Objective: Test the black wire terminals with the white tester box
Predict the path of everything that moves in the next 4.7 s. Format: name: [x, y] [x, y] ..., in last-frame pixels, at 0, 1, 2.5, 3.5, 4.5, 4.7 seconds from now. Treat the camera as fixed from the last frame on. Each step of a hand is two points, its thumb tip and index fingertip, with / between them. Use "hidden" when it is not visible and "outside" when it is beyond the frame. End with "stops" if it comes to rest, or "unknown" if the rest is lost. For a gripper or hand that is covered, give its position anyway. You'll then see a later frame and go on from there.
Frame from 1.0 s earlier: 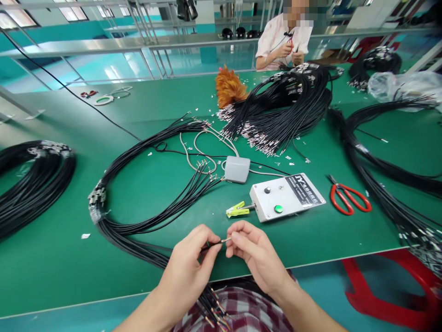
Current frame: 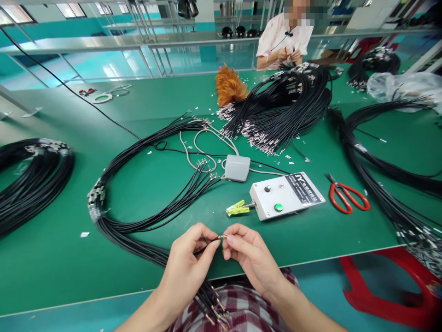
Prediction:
left hand: [219, 239]/[218, 248] [221, 230]/[216, 237] [218, 250]/[221, 243] [229, 251]/[228, 251] [221, 237]/[221, 247] [220, 238]/[223, 248]
right hand: [227, 239]/[226, 240] [216, 240]/[220, 247] [222, 252]/[223, 260] [215, 249]/[221, 255] [223, 247]/[227, 247] [233, 240]/[234, 243]

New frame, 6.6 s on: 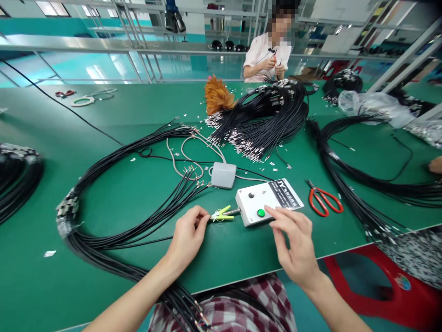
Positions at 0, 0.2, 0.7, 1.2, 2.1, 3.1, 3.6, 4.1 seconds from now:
black wire with stripped end: [151, 242] [150, 242] [126, 234] hidden hidden hidden hidden hidden
black wire with stripped end: hidden hidden hidden hidden [126, 265] [131, 261] [137, 256] [143, 246]
left hand: [209, 216]/[210, 222] [207, 217]/[208, 223] [179, 188]/[179, 188] [189, 241]/[194, 246] [195, 261]/[200, 269] [206, 238]/[204, 243] [202, 235]/[205, 242] [206, 221]/[208, 226]
right hand: [277, 224]/[268, 224] [272, 229]/[264, 232] [262, 246]/[251, 245] [255, 245]/[247, 242] [223, 275]/[213, 274] [202, 241]/[207, 250] [208, 240]/[209, 238] [228, 215]/[224, 211]

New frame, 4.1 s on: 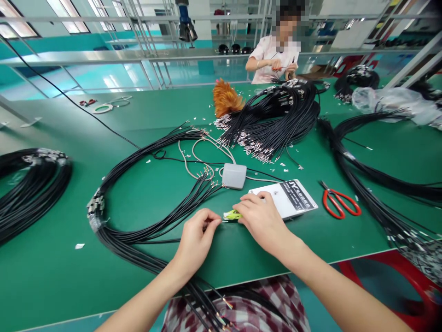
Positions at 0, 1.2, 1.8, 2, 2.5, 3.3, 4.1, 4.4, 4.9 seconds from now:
black wire with stripped end: [162, 241] [169, 234] [165, 246] [159, 234] hidden hidden hidden hidden hidden
left hand: [219, 219]/[221, 224] [222, 214]/[223, 219] [216, 215]/[215, 218] [205, 199]/[203, 195] [210, 215]/[211, 218] [222, 251]/[229, 260] [220, 247]/[225, 257] [220, 248]/[224, 248] [222, 238]/[222, 243]
right hand: [240, 214]/[236, 210] [258, 213]/[257, 207] [275, 225]/[280, 233] [270, 241]/[270, 244] [267, 246]/[262, 245] [229, 238]/[227, 243] [228, 238]/[225, 247] [221, 240]/[221, 249] [224, 241]/[227, 249]

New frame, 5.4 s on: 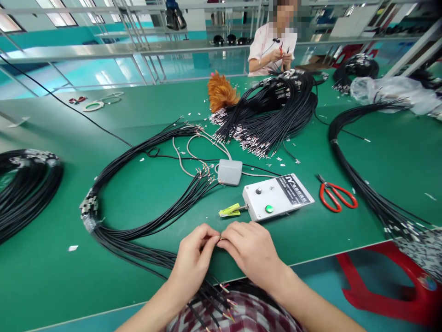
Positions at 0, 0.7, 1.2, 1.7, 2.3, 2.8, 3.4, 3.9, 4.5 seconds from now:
black wire with stripped end: [159, 250] [159, 247] [160, 245] [163, 244] [145, 227] hidden hidden hidden hidden
black wire with stripped end: hidden [169, 249] [169, 249] [169, 249] [169, 249] [169, 249] [169, 249] [168, 233] [157, 250]
left hand: [218, 236]/[220, 245] [215, 214]/[217, 220] [215, 212]/[218, 219] [215, 213]/[218, 219] [193, 187]/[191, 181] [221, 194]/[214, 174] [220, 168]/[217, 160] [216, 236]/[221, 235] [213, 242]/[218, 247]
right hand: [221, 241]/[226, 242] [235, 210]/[234, 211] [236, 211]/[233, 209] [285, 226]/[276, 228] [275, 235]/[266, 236] [274, 235]/[263, 233] [273, 233]/[263, 232] [271, 239]/[261, 236] [227, 244]/[223, 231]

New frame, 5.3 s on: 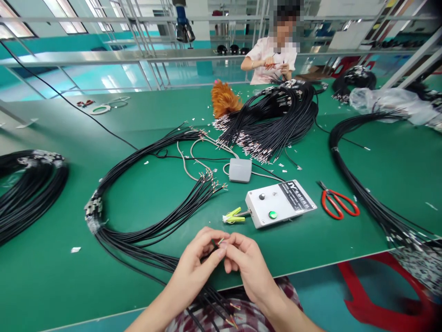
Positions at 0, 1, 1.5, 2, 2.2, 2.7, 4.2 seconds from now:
black wire with stripped end: [162, 258] [170, 251] [171, 254] [171, 256] [169, 253] [163, 257] [168, 248]
right hand: [218, 243]/[222, 252] [221, 248]/[224, 252] [221, 241]/[221, 251] [229, 249]/[228, 255] [232, 243]/[230, 253] [224, 239]/[222, 247] [233, 215]/[238, 218]

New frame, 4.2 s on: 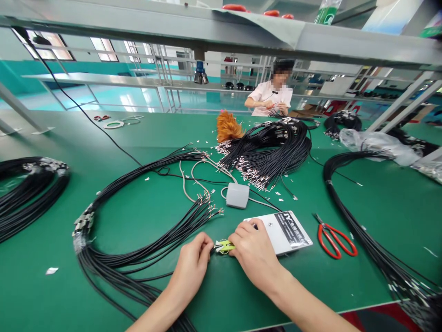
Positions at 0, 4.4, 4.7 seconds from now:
yellow-green tester clip: [224, 247] [228, 238] [228, 238]

